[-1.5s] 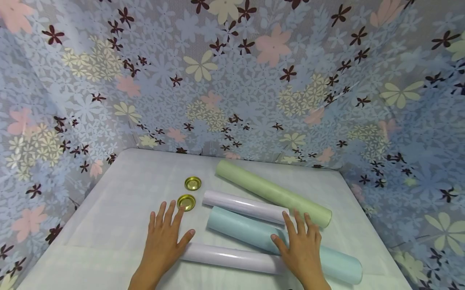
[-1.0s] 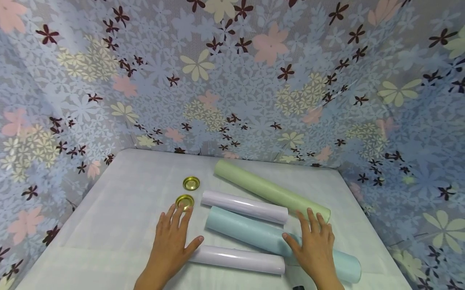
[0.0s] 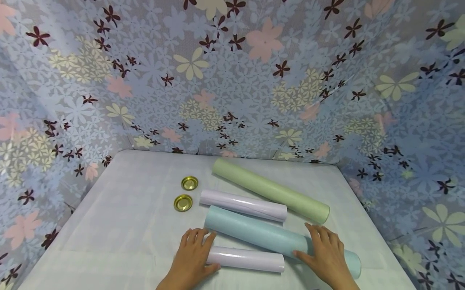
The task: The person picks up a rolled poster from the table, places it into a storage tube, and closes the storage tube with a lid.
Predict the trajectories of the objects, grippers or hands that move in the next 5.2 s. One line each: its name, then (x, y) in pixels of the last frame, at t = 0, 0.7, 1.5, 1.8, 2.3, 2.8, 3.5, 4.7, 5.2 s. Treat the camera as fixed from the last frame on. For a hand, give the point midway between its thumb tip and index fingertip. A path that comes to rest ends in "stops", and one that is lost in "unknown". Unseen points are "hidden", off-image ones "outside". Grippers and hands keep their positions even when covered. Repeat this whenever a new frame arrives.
white rolled poster: (230, 257) (230, 257) (230, 257) (230, 257) (229, 256) (228, 257) (225, 258) (218, 254) (212, 250)
light blue storage tube: (279, 240) (279, 240) (280, 240) (280, 240) (280, 239) (280, 240) (281, 241) (286, 237) (289, 234)
left hand: (223, 248) (226, 254) (226, 255) (225, 255) (224, 255) (222, 255) (219, 256) (212, 252) (207, 248)
right hand: (305, 237) (306, 247) (306, 248) (307, 247) (306, 247) (306, 246) (308, 247) (311, 243) (315, 241)

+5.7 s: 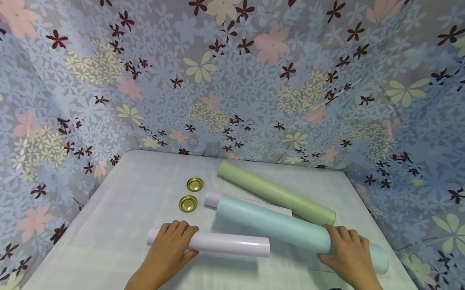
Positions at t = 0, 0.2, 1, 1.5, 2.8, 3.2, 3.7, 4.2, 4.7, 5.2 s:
white rolled poster: (209, 242) (205, 240) (190, 231) (182, 228) (163, 217) (159, 214) (157, 211) (158, 210) (160, 209) (162, 210)
light blue storage tube: (299, 232) (300, 231) (305, 228) (308, 227) (317, 224) (318, 225) (317, 226) (316, 227) stops
left hand: (204, 240) (201, 238) (187, 230) (180, 227) (161, 216) (157, 212) (156, 209) stops
right hand: (324, 240) (325, 239) (333, 236) (336, 236) (345, 233) stops

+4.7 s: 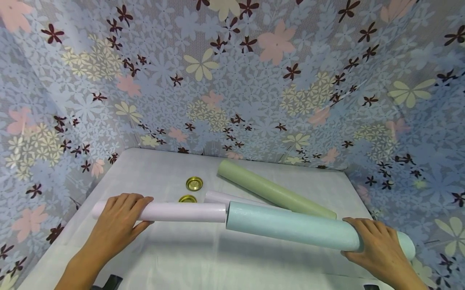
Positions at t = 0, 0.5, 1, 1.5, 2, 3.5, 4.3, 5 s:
white rolled poster: (160, 211) (162, 212) (165, 214) (170, 215) (177, 215) (192, 217) (195, 219) (199, 220)
light blue storage tube: (318, 230) (317, 232) (316, 232) (313, 231) (311, 231) (305, 229) (300, 229) (297, 228)
right hand: (347, 237) (346, 238) (345, 238) (343, 237) (341, 236) (334, 233) (329, 233) (327, 232)

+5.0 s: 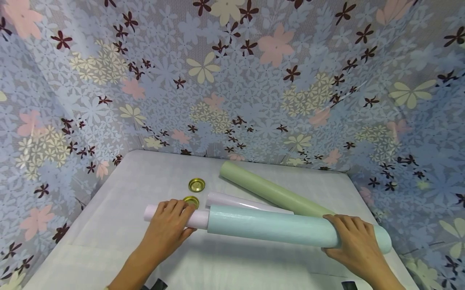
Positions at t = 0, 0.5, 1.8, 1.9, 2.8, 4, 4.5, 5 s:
white rolled poster: (201, 220) (201, 220) (200, 222) (200, 222) (195, 221) (185, 221) (183, 214) (184, 226)
left hand: (202, 219) (207, 220) (210, 223) (210, 223) (201, 221) (172, 216) (169, 210) (167, 220)

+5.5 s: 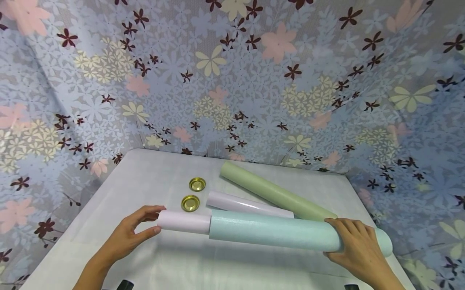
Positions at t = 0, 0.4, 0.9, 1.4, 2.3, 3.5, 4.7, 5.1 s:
white rolled poster: (185, 222) (185, 223) (186, 225) (187, 225) (193, 227) (204, 227) hidden hidden
left hand: (169, 216) (169, 219) (170, 221) (174, 220) (185, 222) (205, 224) (215, 226) (219, 228)

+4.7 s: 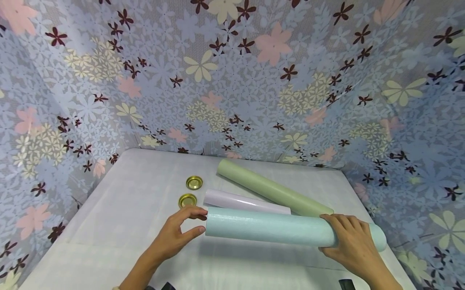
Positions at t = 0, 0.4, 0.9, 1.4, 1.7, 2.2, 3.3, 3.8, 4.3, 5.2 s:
left hand: (212, 220) (215, 222) (214, 221) (202, 211) (196, 202) (196, 199) (200, 200) stops
right hand: (325, 231) (326, 232) (328, 234) (328, 234) (330, 235) (331, 236) (332, 239) stops

